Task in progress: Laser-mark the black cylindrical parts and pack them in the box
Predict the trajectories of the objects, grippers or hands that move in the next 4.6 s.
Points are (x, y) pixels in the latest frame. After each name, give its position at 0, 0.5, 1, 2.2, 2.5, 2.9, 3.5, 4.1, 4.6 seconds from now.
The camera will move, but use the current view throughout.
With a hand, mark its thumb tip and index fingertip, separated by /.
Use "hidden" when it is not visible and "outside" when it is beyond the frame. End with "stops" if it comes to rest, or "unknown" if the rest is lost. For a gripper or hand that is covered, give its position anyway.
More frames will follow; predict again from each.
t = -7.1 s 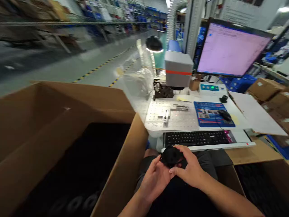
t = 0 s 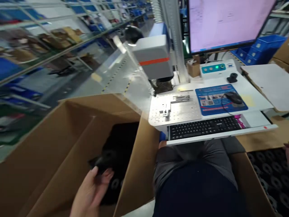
black cylindrical flanged part: (104, 162) (130, 165) (119, 147) stops
black cylindrical flanged part: hidden (150, 158) (170, 110) (171, 105) stops
left hand: (100, 168)/(104, 168) (115, 176)/(127, 171) (112, 153)/(126, 143) (114, 152)/(125, 145) (115, 152)/(126, 144) (116, 151)/(127, 143) (117, 152)/(127, 142) (115, 151)/(127, 142) (115, 152)/(128, 142)

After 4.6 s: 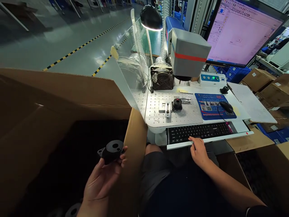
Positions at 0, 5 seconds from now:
black cylindrical flanged part: (112, 151) (198, 124)
right hand: (193, 145)/(188, 137) (195, 130)/(201, 121)

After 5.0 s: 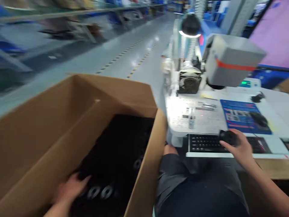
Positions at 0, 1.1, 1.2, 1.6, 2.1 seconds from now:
black cylindrical flanged part: (228, 137) (202, 109) (203, 110) stops
black cylindrical flanged part: hidden hidden (130, 155) (146, 151) (147, 150)
right hand: (223, 143)/(230, 133) (199, 114)/(205, 104) (200, 114)/(208, 105) (200, 115)/(206, 109) (218, 145)/(220, 133)

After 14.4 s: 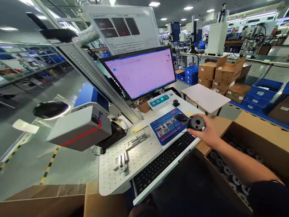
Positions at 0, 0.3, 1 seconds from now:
black cylindrical flanged part: (196, 124) (178, 136) (134, 154)
right hand: (189, 129)/(195, 116) (173, 142)/(178, 132) (131, 161)/(134, 149)

